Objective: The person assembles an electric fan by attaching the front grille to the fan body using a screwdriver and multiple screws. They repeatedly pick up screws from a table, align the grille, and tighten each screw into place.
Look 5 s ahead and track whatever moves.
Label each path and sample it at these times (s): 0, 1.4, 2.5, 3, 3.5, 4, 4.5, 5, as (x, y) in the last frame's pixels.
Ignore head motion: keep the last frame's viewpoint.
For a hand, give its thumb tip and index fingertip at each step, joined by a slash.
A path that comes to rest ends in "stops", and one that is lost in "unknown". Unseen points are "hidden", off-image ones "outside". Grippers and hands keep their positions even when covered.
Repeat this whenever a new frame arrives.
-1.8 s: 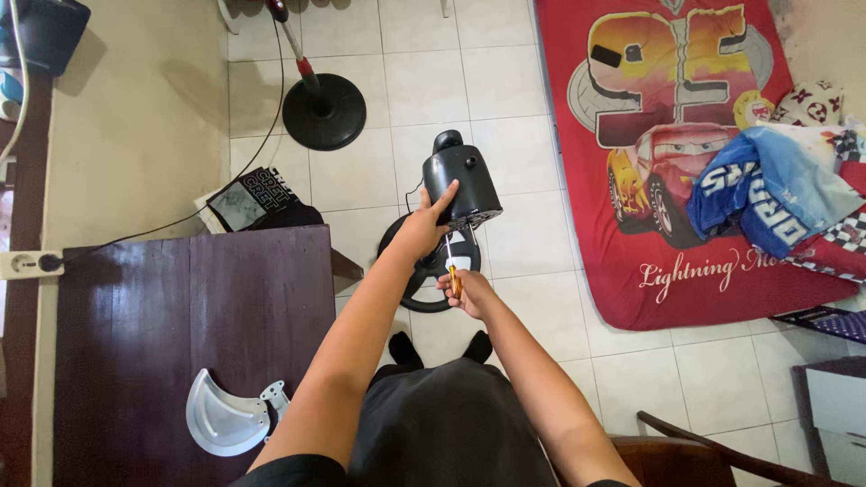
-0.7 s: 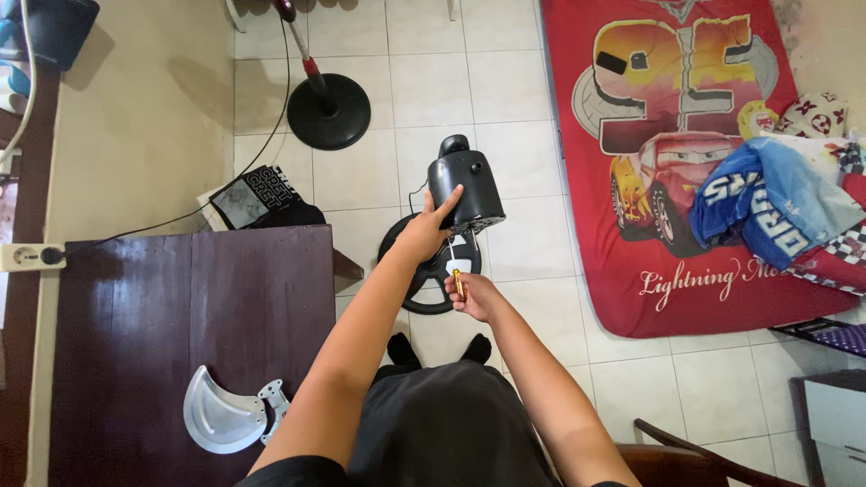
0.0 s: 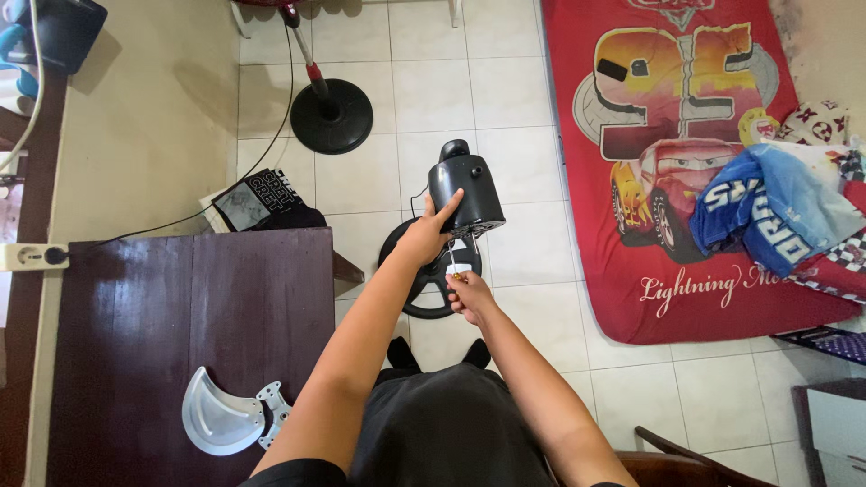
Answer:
black stand fan motor body: (465, 193) (464, 196) (444, 192) stops
left hand: (447, 240)/(462, 193) (437, 240)/(458, 192) (431, 240)/(438, 240) stops

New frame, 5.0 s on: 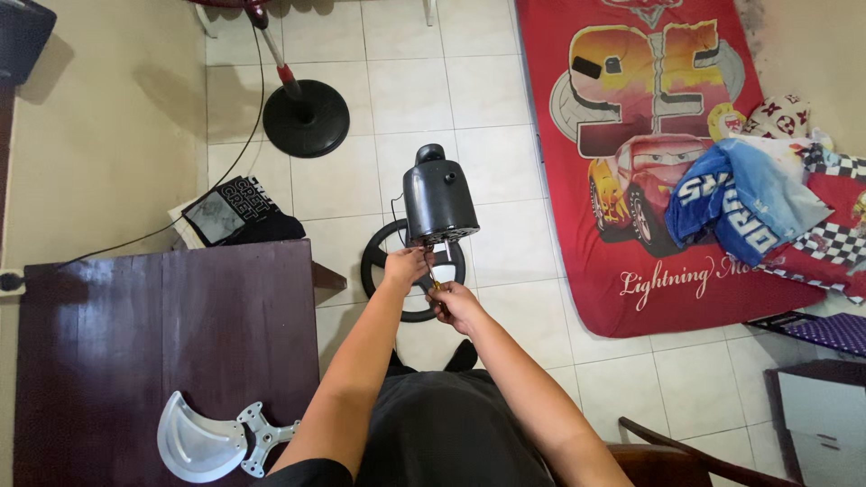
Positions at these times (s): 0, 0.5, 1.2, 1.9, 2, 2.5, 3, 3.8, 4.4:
yellow-handled screwdriver: (434, 283) (456, 293) (373, 428) outside outside outside outside outside (348, 401)
small metal screw: hidden (425, 280) (372, 387) outside outside outside outside outside outside
left hand: (420, 249)/(425, 250) (417, 279)/(421, 277) (362, 422)/(366, 415) outside outside outside outside outside (312, 461)/(302, 444)
right hand: (431, 290)/(435, 291) (444, 296)/(445, 306) (362, 441)/(359, 437) outside outside outside outside outside (339, 413)/(344, 411)

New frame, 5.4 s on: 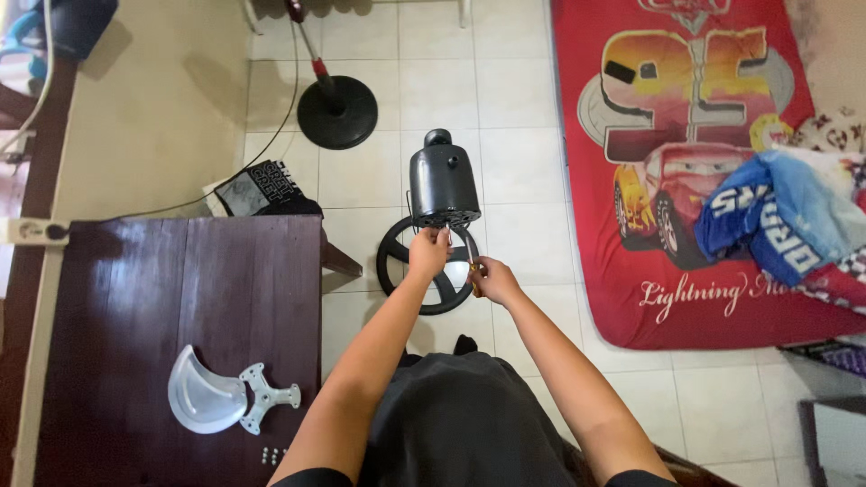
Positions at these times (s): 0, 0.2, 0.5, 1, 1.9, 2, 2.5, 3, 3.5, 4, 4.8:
yellow-handled screwdriver: (472, 271) (469, 270) (466, 266) (465, 265) (467, 254) (465, 253) (469, 251) (466, 250) (470, 267) (454, 268) (462, 269)
right hand: (472, 272)/(471, 263) (466, 268)/(468, 259) (463, 266)/(465, 257) (462, 265)/(466, 255) (456, 262)/(467, 250) (458, 261)/(463, 251) (468, 246)/(464, 262) (466, 250)/(469, 262) (472, 263)/(463, 270) (453, 264)/(450, 270) (462, 268)/(455, 272)

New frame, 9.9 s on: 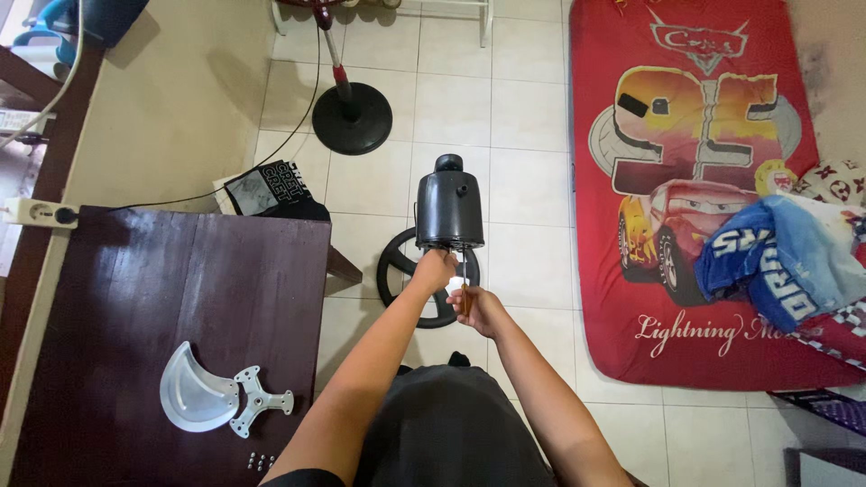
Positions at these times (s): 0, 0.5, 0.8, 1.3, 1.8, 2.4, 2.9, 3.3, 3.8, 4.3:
yellow-handled screwdriver: (465, 288) (464, 290) (469, 286) (468, 289) (476, 278) (475, 281) (472, 272) (474, 276) stops
left hand: (452, 257)/(454, 264) (452, 256)/(455, 260) (455, 254)/(459, 263) (449, 256)/(462, 258) (465, 262)/(465, 261) stops
right hand: (466, 287)/(453, 293) (460, 293)/(459, 296) (464, 288)/(463, 289) (472, 285)/(461, 290) (473, 278)/(474, 285) (483, 277)/(470, 288) (471, 278)/(480, 285) (471, 274)/(475, 284) (476, 281)/(478, 284) (478, 284)/(464, 289)

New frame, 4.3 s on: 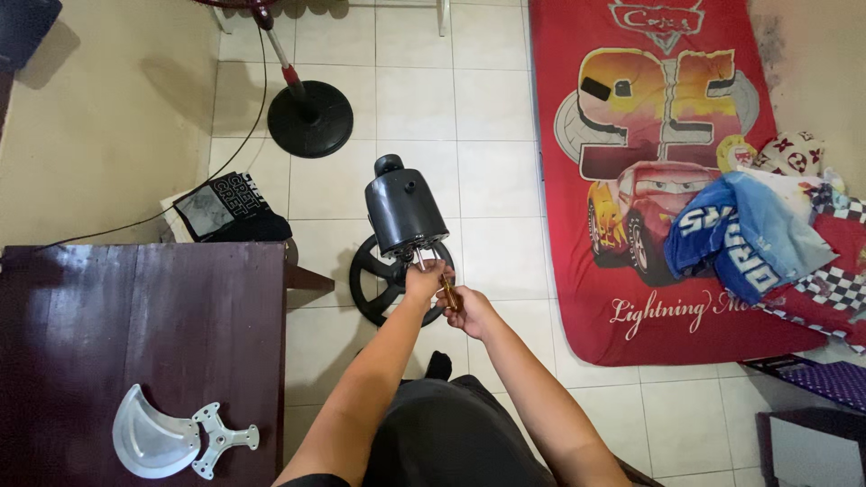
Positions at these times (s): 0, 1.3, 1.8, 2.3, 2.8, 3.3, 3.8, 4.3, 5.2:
yellow-handled screwdriver: (448, 288) (445, 283) (443, 289) (446, 295) (462, 302) (411, 337) (298, 471) outside outside
small metal screw: hidden hidden hidden hidden hidden (394, 338) (303, 461) outside outside
left hand: (443, 263)/(442, 265) (430, 254)/(430, 250) (431, 253)/(430, 251) (431, 254)/(430, 253) (422, 273)/(423, 275) (393, 346)/(394, 343) (307, 470)/(310, 465) outside outside
right hand: (454, 290)/(439, 296) (441, 288)/(445, 287) (446, 286)/(440, 291) (446, 289)/(444, 294) (461, 303)/(458, 307) (399, 346)/(395, 341) outside/(291, 483) outside outside

